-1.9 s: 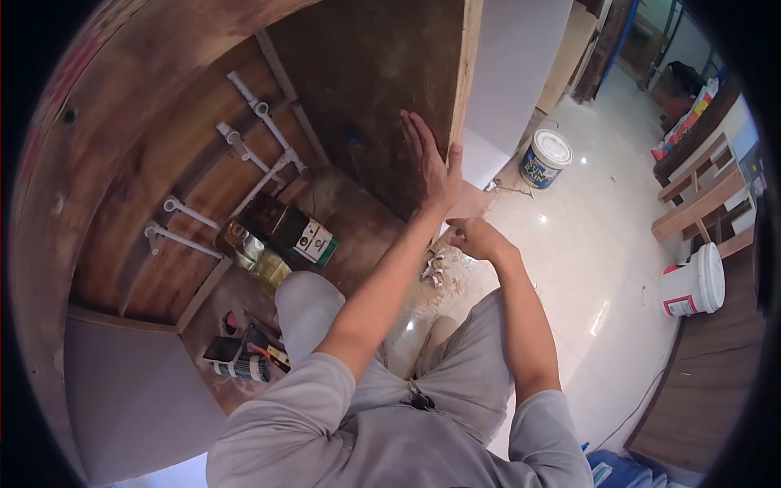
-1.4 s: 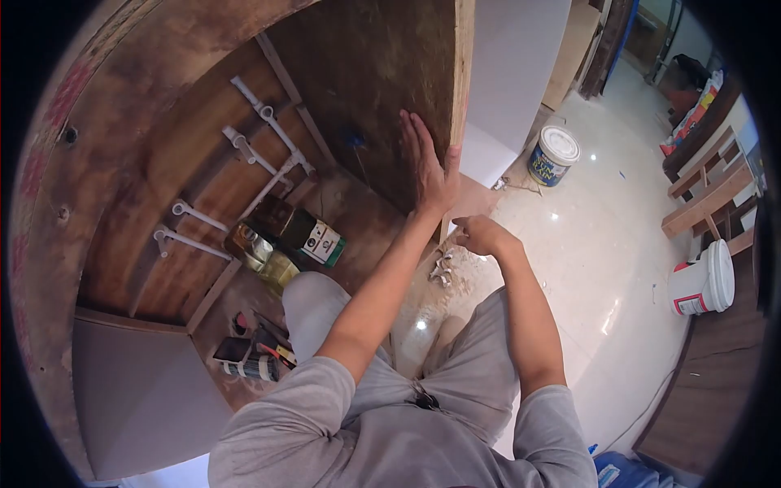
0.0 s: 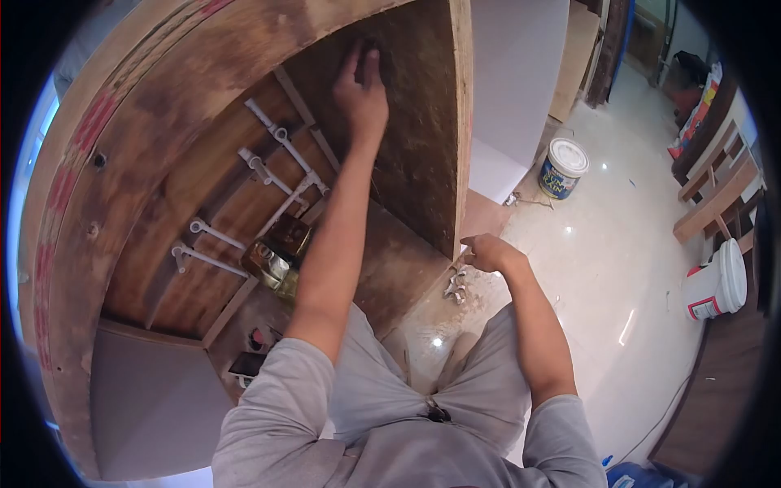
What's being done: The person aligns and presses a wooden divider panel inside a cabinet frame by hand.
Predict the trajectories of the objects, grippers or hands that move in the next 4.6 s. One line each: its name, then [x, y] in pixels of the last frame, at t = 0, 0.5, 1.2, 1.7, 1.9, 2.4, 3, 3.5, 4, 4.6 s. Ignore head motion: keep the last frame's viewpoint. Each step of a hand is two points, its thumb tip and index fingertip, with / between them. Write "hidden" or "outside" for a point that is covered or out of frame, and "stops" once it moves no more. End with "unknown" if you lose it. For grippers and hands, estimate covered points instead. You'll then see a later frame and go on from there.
left hand: [373, 52]/[363, 41] [367, 42]/[364, 37] [328, 50]/[324, 46] [360, 45]/[355, 49] [374, 51]/[367, 44] [373, 48]/[365, 40] [340, 78]/[339, 79] [404, 72]/[374, 46] [423, 73]/[383, 47] [378, 51]/[353, 35]

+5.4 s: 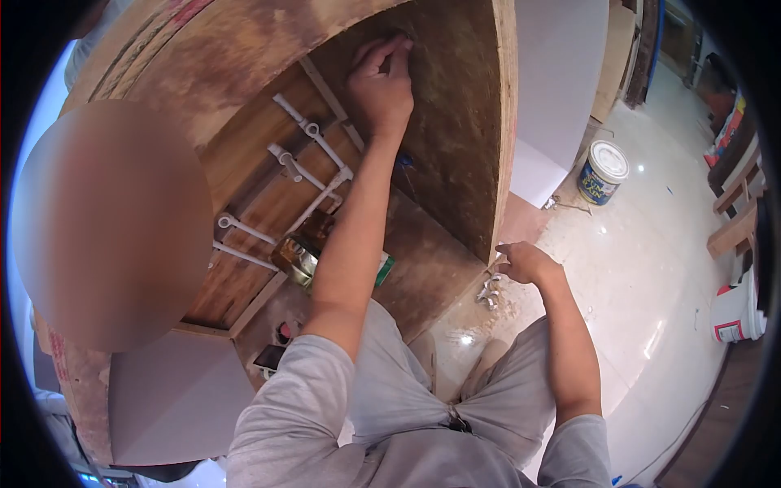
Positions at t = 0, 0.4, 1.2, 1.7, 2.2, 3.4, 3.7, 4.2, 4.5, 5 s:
left hand: [406, 45]/[398, 35] [405, 42]/[394, 33] [400, 43]/[396, 40] [402, 38]/[396, 31] [374, 66]/[372, 65] [432, 65]/[396, 38] [432, 75]/[403, 46] [445, 99]/[407, 75] [459, 108]/[421, 80] [469, 108]/[429, 78]

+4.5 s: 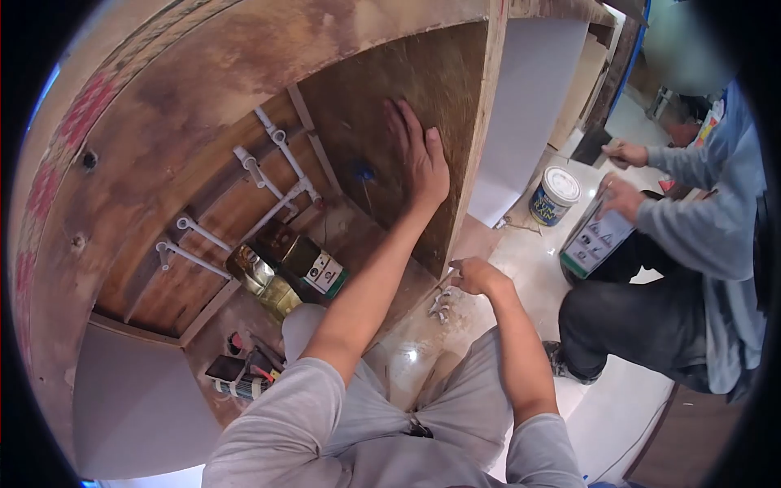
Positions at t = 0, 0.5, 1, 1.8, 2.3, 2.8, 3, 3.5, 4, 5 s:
left hand: [435, 132]/[402, 102] [445, 133]/[411, 101] [445, 132]/[407, 97] [437, 121]/[409, 89] [420, 102]/[395, 78] [409, 95]/[401, 92] [410, 94]/[399, 90] [358, 116]/[366, 129] [417, 105]/[416, 98] [409, 236]/[405, 224]
right hand: [448, 283]/[452, 264] [448, 283]/[451, 265] [450, 283]/[451, 263] [449, 284]/[455, 269] [452, 285]/[457, 270] [445, 285]/[450, 268] [444, 285]/[449, 268] [442, 284]/[446, 267] [440, 284]/[446, 265] [403, 154]/[396, 117]

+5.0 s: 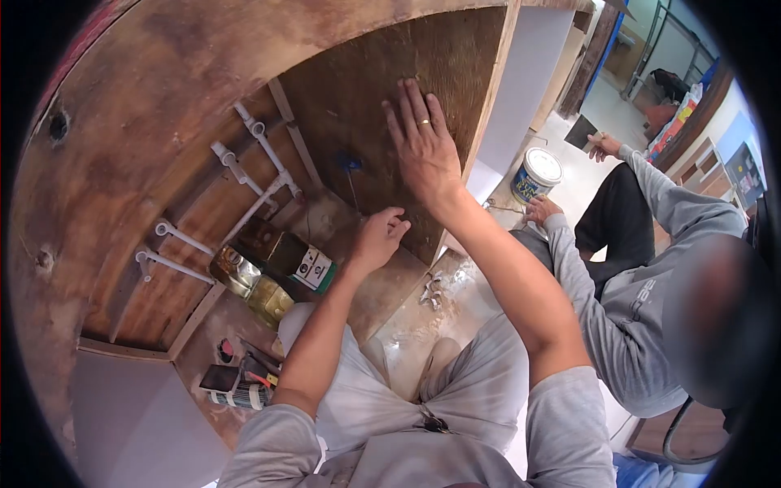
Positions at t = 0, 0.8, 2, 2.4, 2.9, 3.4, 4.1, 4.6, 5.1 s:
left hand: [407, 225]/[401, 212] [410, 253]/[405, 234] [406, 271]/[401, 251] [395, 181]/[392, 188] [422, 87]/[411, 79] [409, 81]/[403, 75] [427, 88]/[393, 56] [443, 100]/[410, 56] [452, 108]/[424, 65]
right hand: [404, 140]/[395, 102] [406, 134]/[392, 95] [424, 140]/[405, 108] [427, 142]/[399, 118] [476, 83]/[498, 68] [475, 85]/[497, 73] [476, 82]/[494, 74] [476, 85]/[490, 75] [474, 91]/[488, 82]

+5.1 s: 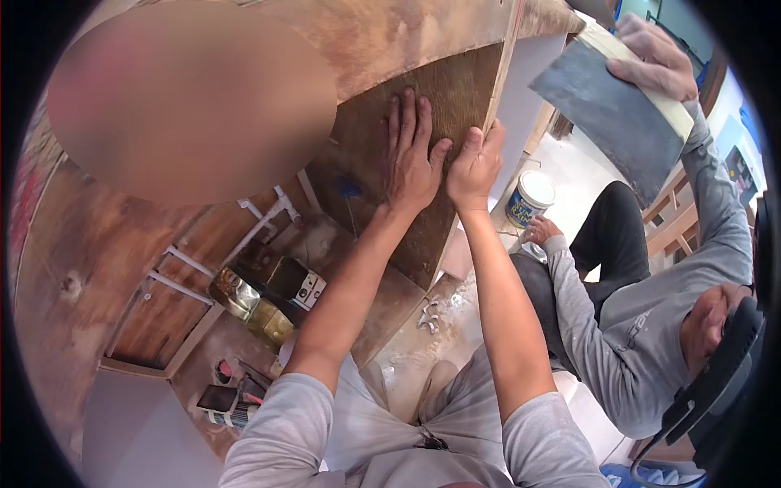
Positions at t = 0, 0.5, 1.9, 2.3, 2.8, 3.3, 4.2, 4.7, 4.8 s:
left hand: [451, 141]/[425, 97] [436, 116]/[404, 75] [388, 281]/[384, 256] stops
right hand: [473, 125]/[486, 114] [472, 135]/[466, 120] [455, 318]/[455, 302] stops

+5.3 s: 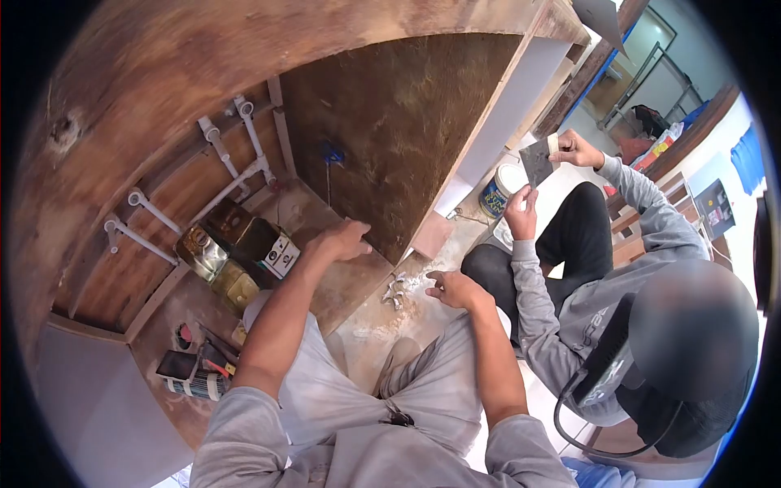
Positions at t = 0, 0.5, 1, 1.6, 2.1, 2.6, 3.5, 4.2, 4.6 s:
left hand: [371, 245]/[366, 225] [433, 83]/[417, 75] [425, 79]/[419, 80] [420, 80]/[410, 77] [422, 81]/[415, 80] [402, 83]/[398, 83] [448, 125]/[428, 81] [436, 139]/[413, 93] [441, 134]/[424, 90]

